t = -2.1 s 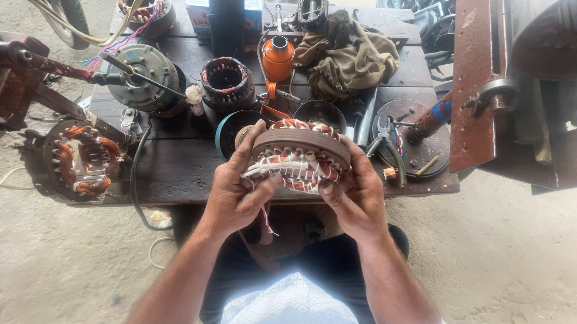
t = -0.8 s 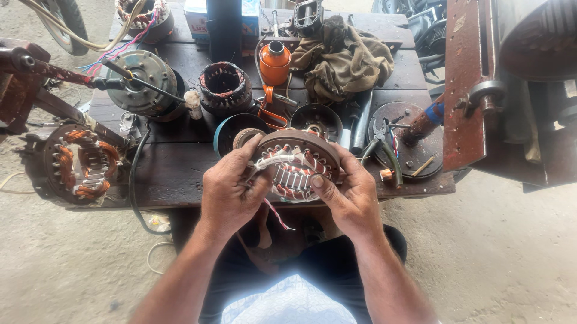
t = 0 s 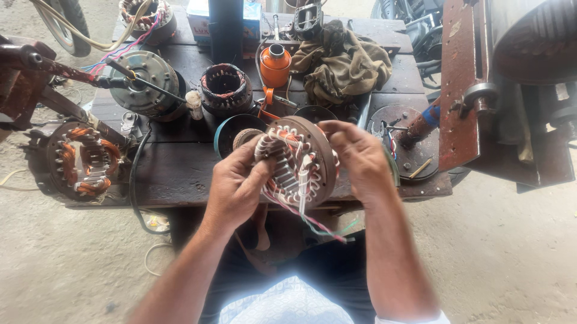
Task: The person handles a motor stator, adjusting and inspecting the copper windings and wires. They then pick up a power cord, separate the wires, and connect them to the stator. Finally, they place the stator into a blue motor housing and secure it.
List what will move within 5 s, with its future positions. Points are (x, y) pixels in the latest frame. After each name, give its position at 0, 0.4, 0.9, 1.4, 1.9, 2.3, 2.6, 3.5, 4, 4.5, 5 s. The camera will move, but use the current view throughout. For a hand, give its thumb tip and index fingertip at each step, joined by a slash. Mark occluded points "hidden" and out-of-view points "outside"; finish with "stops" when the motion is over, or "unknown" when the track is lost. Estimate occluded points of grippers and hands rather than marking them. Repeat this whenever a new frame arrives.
copper-wound stator with white lacing and pink and green leads: (298, 162) (312, 177) (310, 178) (318, 179) (306, 176) (282, 177) (272, 177) (269, 169) (263, 172) (282, 177) (261, 170)
left hand: (270, 160)/(274, 135) (283, 168)/(291, 146) (280, 169)/(288, 146) (284, 170)/(287, 143) (277, 167)/(284, 154) (271, 164)/(285, 157) (262, 164)/(276, 152) (266, 168)/(277, 165) (253, 176)/(269, 156) (266, 169)/(277, 156) (265, 180)/(275, 165)
right hand: (336, 136)/(321, 130) (304, 161)/(293, 146) (304, 171)/(297, 149) (306, 174)/(292, 159) (308, 182)/(299, 166) (299, 170)/(285, 176) (290, 170)/(274, 169) (293, 161)/(279, 171) (290, 169)/(279, 175) (284, 178)/(277, 177) (293, 169)/(280, 178)

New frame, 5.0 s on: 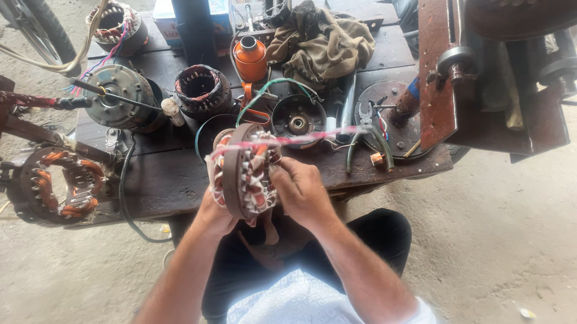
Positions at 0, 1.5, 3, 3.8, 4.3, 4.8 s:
copper-wound stator with white lacing and pink and green leads: (243, 173) (247, 178) (245, 188) (244, 186) (240, 187) (240, 191)
left hand: (247, 183)/(258, 165) (264, 175)/(265, 152) (250, 185)/(252, 162) (246, 182)/(252, 157) (242, 195)/(245, 152) (237, 203)/(246, 156)
right hand: (275, 168)/(265, 177) (277, 165)/(270, 159) (270, 170)/(267, 160) (263, 169)/(262, 175) (263, 169)/(260, 177) (261, 174)/(253, 180)

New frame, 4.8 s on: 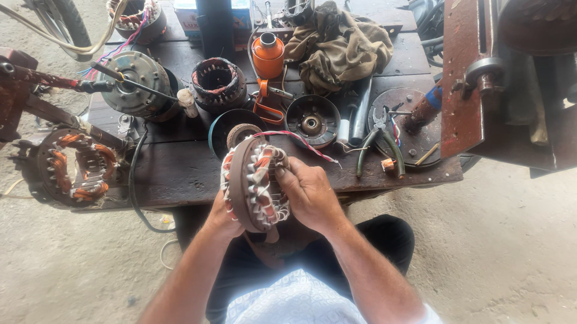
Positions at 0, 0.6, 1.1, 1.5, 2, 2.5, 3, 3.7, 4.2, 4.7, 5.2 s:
copper-wound stator with white lacing and pink and green leads: (255, 184) (269, 185) (264, 188) (288, 194) (305, 165) (263, 149) (254, 146) stops
blue motor housing with rotor: (235, 134) (235, 134) (235, 134) (235, 134) (240, 135) (189, 136) (183, 137) stops
left hand: (252, 196)/(260, 151) (232, 198)/(230, 164) (257, 217)/(247, 163) (246, 217)/(253, 155) (225, 114)/(218, 112) (164, 127)/(160, 130) (192, 164)/(178, 155) (274, 199)/(270, 192) (276, 203)/(272, 196) (293, 194)/(293, 188) (291, 191)/(292, 187)
right hand: (278, 169)/(267, 175) (294, 172)/(293, 161) (302, 216)/(292, 167) (302, 227)/(303, 187) (307, 193)/(318, 165) (277, 174)/(277, 150) (271, 163)/(259, 147) (345, 160)/(350, 153) (306, 205)/(305, 196) (305, 198)/(306, 192) (300, 194)/(301, 186)

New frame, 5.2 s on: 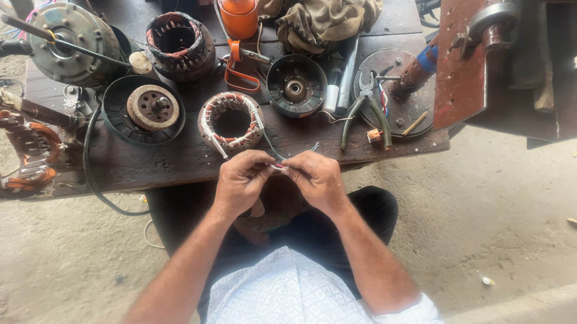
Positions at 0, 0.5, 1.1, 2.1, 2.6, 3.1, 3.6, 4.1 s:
beige twisted power cord: outside outside outside outside outside outside (167, 135) (183, 148)
left hand: (273, 167)/(273, 163) (277, 179)/(280, 160) (289, 162)/(289, 152) outside outside outside (233, 218)/(247, 203) (290, 233)/(292, 223)
right hand: (283, 170)/(283, 162) (314, 161)/(317, 152) (305, 165)/(310, 157) (329, 147)/(335, 139) (295, 176)/(298, 168) (257, 249)/(253, 237) (319, 199)/(297, 177) (324, 206)/(325, 203)

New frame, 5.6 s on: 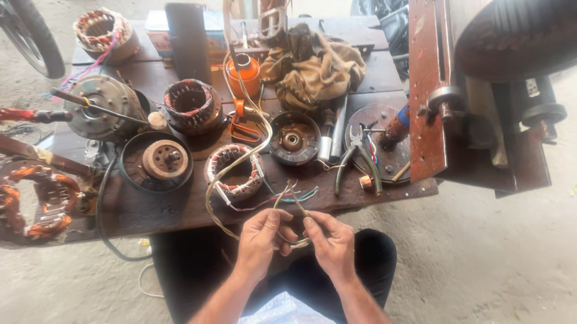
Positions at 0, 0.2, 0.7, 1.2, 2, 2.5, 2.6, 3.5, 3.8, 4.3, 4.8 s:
beige twisted power cord: (210, 193) (209, 194) (224, 205) (226, 204) (223, 201) (239, 203) stops
left hand: (275, 211)/(290, 219) (272, 212)/(286, 219) (293, 214)/(295, 233) (290, 213)/(294, 232) (306, 210)/(307, 229) (311, 208)/(311, 230) (310, 208)/(311, 229) (310, 210)/(310, 231) (310, 213)/(310, 234) (310, 215)/(309, 236) (318, 207)/(324, 224)
right hand: (306, 221)/(305, 212) (312, 215)/(310, 208) (320, 204)/(320, 196) (316, 202)/(314, 193) (338, 211)/(337, 203) (340, 206)/(339, 198) (341, 205)/(340, 198) (340, 204)/(338, 198) (338, 203)/(336, 196) (338, 205)/(336, 197) (363, 198)/(362, 188)

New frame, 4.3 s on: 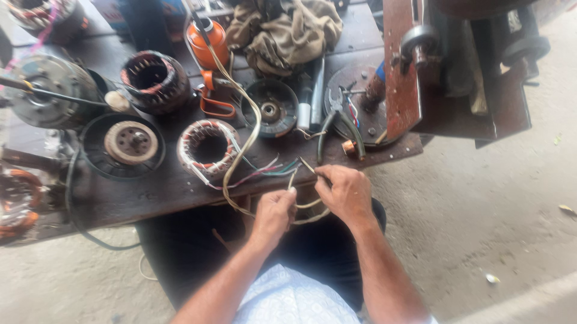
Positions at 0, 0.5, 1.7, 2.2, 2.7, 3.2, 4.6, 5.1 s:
beige twisted power cord: (225, 183) (223, 181) (232, 174) (223, 177) (233, 178) (223, 176) (219, 178) (224, 169)
small white capacitor: (304, 116) (304, 116) (315, 145) (326, 184) (327, 187) (326, 189) hidden (275, 193)
left hand: (292, 189)/(294, 211) (298, 181)/(306, 197) (308, 135)/(308, 131) (314, 180)/(317, 170) (310, 179)/(313, 176) (312, 183)/(316, 173) (308, 193)/(312, 183) (275, 177)/(280, 170)
right hand: (320, 177)/(317, 169) (343, 168)/(342, 157) (370, 180)/(366, 168) (310, 200)/(322, 172) (315, 192)/(321, 174) (313, 190)/(319, 173) (309, 198)/(312, 188) (342, 188)/(343, 202)

